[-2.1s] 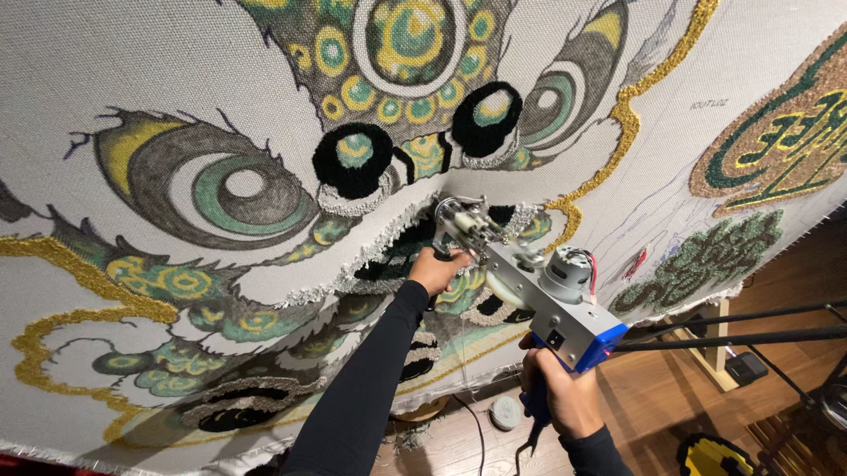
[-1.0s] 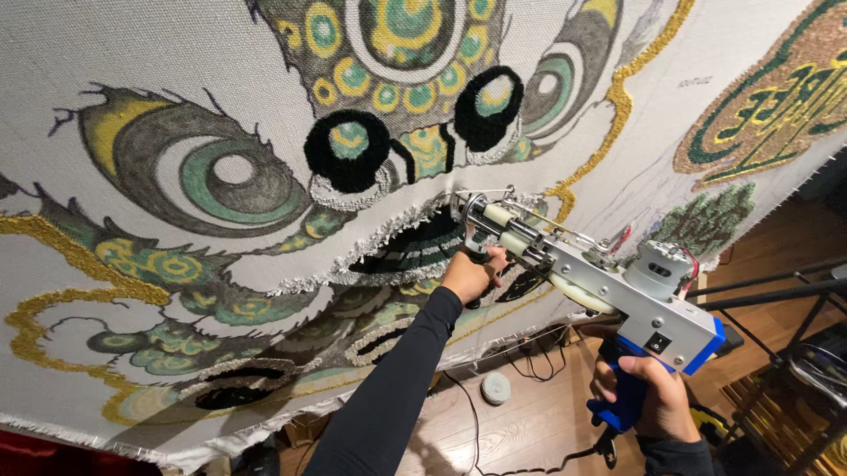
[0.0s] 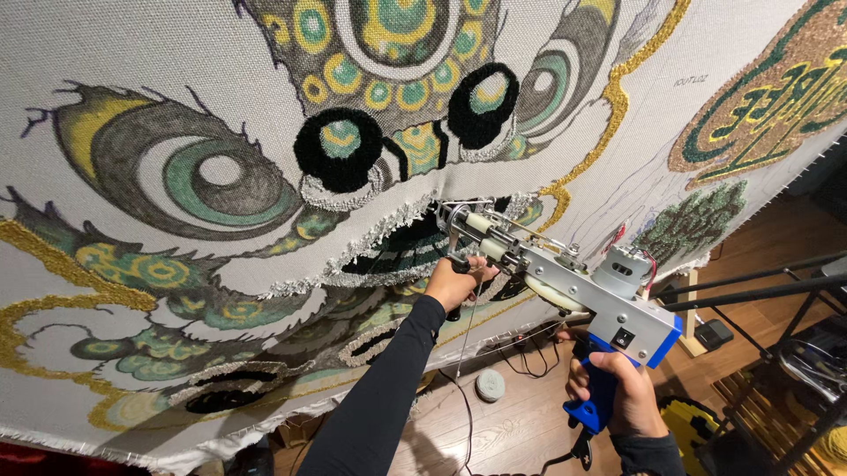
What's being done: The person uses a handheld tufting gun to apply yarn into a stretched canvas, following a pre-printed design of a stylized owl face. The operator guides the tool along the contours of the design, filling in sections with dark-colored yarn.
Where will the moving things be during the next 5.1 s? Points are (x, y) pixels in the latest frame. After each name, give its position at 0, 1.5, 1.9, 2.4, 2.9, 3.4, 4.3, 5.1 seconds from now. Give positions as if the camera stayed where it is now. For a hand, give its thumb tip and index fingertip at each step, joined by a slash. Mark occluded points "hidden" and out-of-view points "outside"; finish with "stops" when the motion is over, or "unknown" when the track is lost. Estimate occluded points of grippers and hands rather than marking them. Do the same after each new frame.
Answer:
silver and blue tufting gun: (577, 287) (546, 267) (581, 275) (605, 294) (574, 293) (570, 286) (521, 264) (578, 275)
left hand: (496, 270)/(488, 270) (466, 228)/(461, 228) (488, 246)/(487, 244) (504, 259)/(503, 258) (489, 276)/(485, 272) (488, 266)/(479, 270) (454, 235)/(448, 237) (482, 257)/(484, 247)
right hand: (597, 356)/(564, 336) (542, 323)/(533, 330) (598, 348)/(583, 339) (629, 374)/(599, 351) (596, 367)/(562, 342) (590, 357)/(556, 336) (525, 331)/(519, 328) (599, 346)/(583, 333)

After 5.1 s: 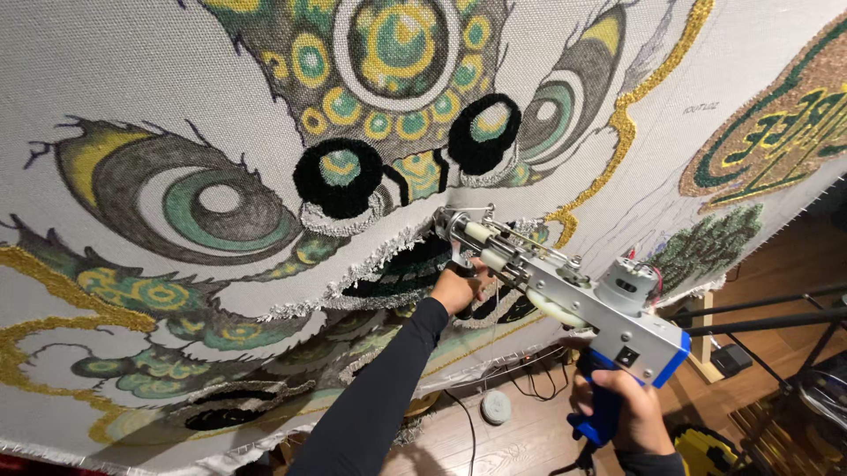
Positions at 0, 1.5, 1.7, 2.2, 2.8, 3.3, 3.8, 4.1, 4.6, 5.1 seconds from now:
silver and blue tufting gun: (582, 301) (566, 307) (549, 305) (534, 289) (547, 280) (587, 283) (618, 292) (596, 301) stops
left hand: (486, 280)/(488, 269) (488, 288)/(483, 281) (478, 279)/(474, 274) (459, 257)/(451, 262) (463, 244)/(450, 261) (489, 263)/(482, 246) (506, 285)/(509, 285) (494, 290)/(491, 296) (486, 287)/(486, 290) (486, 290)/(484, 293)
right hand: (602, 377)/(586, 363) (585, 382)/(554, 354) (559, 378)/(536, 351) (543, 351)/(530, 345) (552, 344)/(537, 336) (611, 353)/(578, 333) (659, 365)/(619, 343) (628, 372)/(585, 351) (613, 368)/(574, 347) (618, 370)/(576, 349)

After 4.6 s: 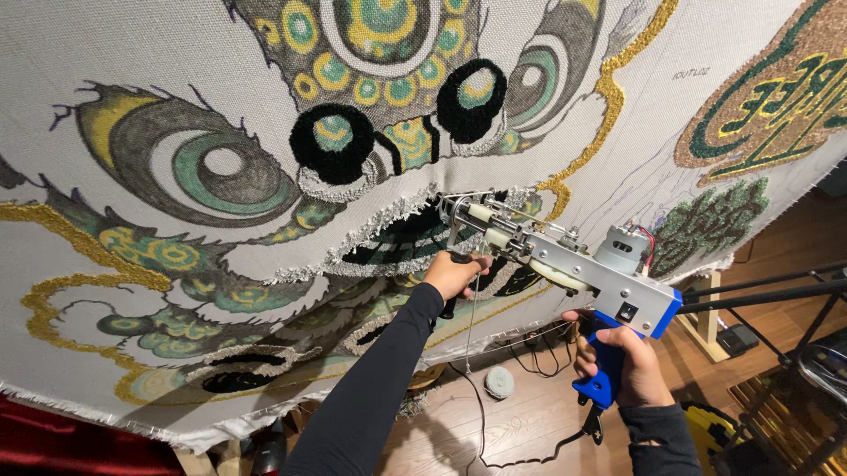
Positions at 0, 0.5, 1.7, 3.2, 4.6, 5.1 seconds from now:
silver and blue tufting gun: (582, 271) (586, 273) (582, 275) (547, 266) (586, 282) (571, 275)
left hand: (484, 261)/(486, 265) (484, 264)/(483, 267) (482, 265)/(481, 267) (466, 234)/(453, 241) (501, 268)/(495, 270) (480, 261)/(484, 255)
right hand: (604, 336)/(568, 317) (608, 338)/(570, 319) (602, 341)/(565, 322) (553, 324)/(546, 320) (606, 350)/(569, 328) (583, 340)/(553, 318)

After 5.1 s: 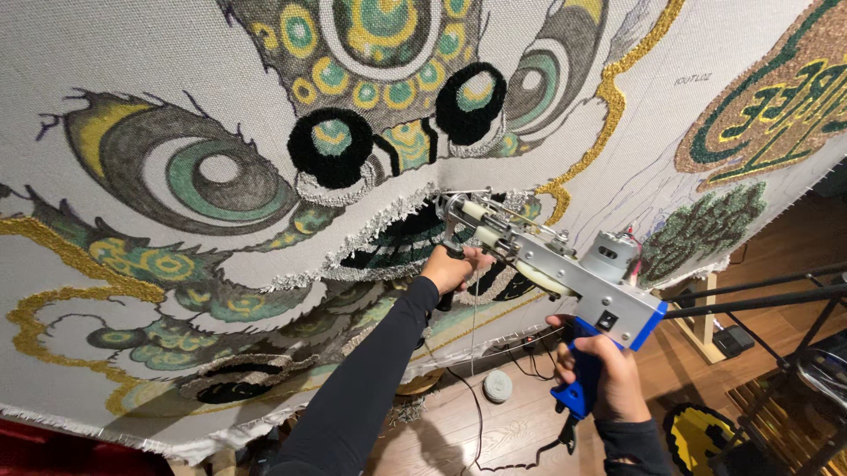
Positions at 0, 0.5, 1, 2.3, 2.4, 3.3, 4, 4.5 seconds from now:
silver and blue tufting gun: (569, 276) (529, 263) (536, 262) (611, 290) (611, 290) (620, 288) (583, 290) (583, 289)
left hand: (479, 263)/(483, 257) (453, 235)/(443, 252) (455, 226)/(443, 242) (508, 251)/(509, 248) (510, 254)/(506, 242) (513, 270)/(508, 266) (493, 279)/(484, 285) (487, 285)/(482, 287)
right hand: (583, 342)/(552, 320) (535, 323)/(522, 318) (541, 325)/(526, 317) (632, 365)/(607, 362) (634, 366)/(612, 357) (645, 367)/(616, 348) (608, 360)/(570, 337) (607, 358)/(569, 336)

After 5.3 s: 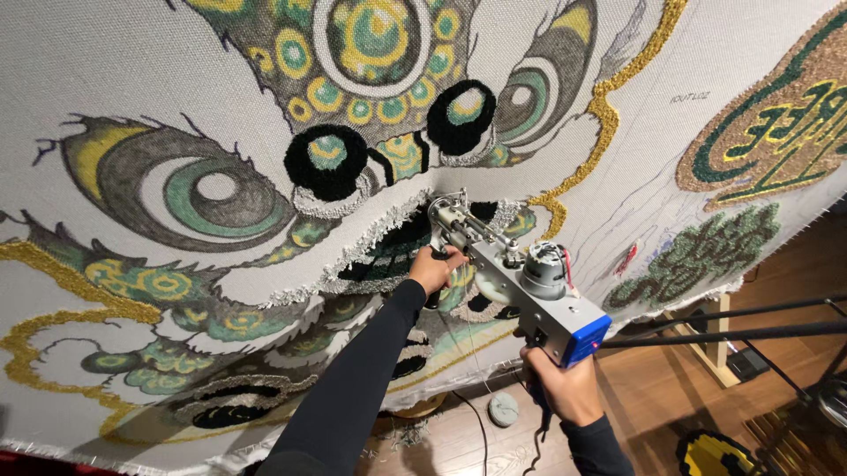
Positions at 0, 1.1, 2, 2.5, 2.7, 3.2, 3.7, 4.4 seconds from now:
silver and blue tufting gun: (521, 284) (557, 295) (592, 315) (581, 308) (575, 304) (523, 292) (532, 289) (599, 296)
left hand: (467, 255)/(465, 258) (479, 262)/(463, 243) (499, 290)/(496, 293) (493, 288)/(490, 288) (490, 285)/(484, 281) (463, 258)/(462, 260) (462, 250)/(460, 250) (498, 269)/(500, 263)
right hand: (529, 351)/(532, 343) (564, 359)/(545, 337) (614, 388)/(572, 361) (602, 378)/(563, 356) (595, 372)/(557, 350) (525, 359)/(515, 346) (533, 351)/(525, 340) (623, 368)/(582, 344)

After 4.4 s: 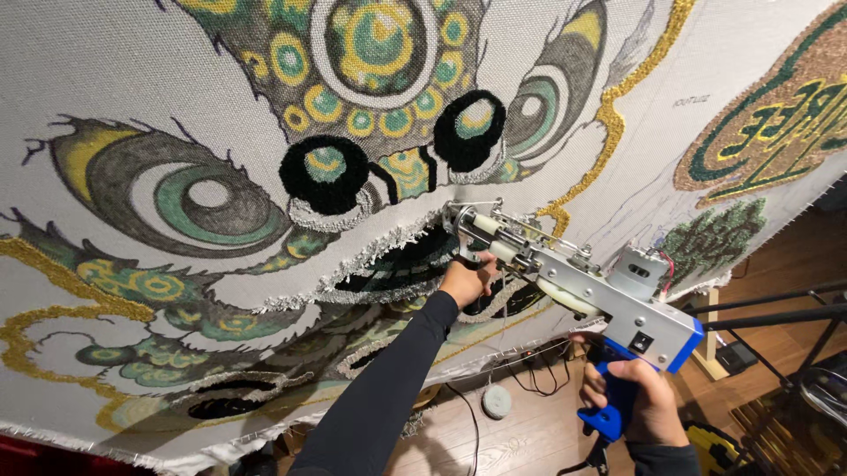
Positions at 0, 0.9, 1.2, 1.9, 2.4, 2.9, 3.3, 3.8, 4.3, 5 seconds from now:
silver and blue tufting gun: (596, 294) (585, 307) (583, 304) (533, 286) (548, 280) (588, 290) (626, 301) (611, 315) (591, 310) (587, 310)
left hand: (494, 266)/(496, 261) (500, 290)/(496, 294) (501, 286)/(493, 292) (460, 255)/(458, 260) (472, 245)/(464, 255) (495, 259)/(495, 245) (518, 273)/(517, 274) (509, 289)/(507, 293) (501, 289)/(489, 295) (500, 293)/(492, 289)
right hand: (620, 367)/(579, 342) (612, 380)/(575, 359) (609, 377)/(570, 353) (535, 352)/(516, 344) (551, 348)/(530, 338) (602, 363)/(568, 333) (656, 384)/(606, 351) (644, 394)/(596, 363) (618, 383)/(575, 357) (615, 384)/(573, 359)

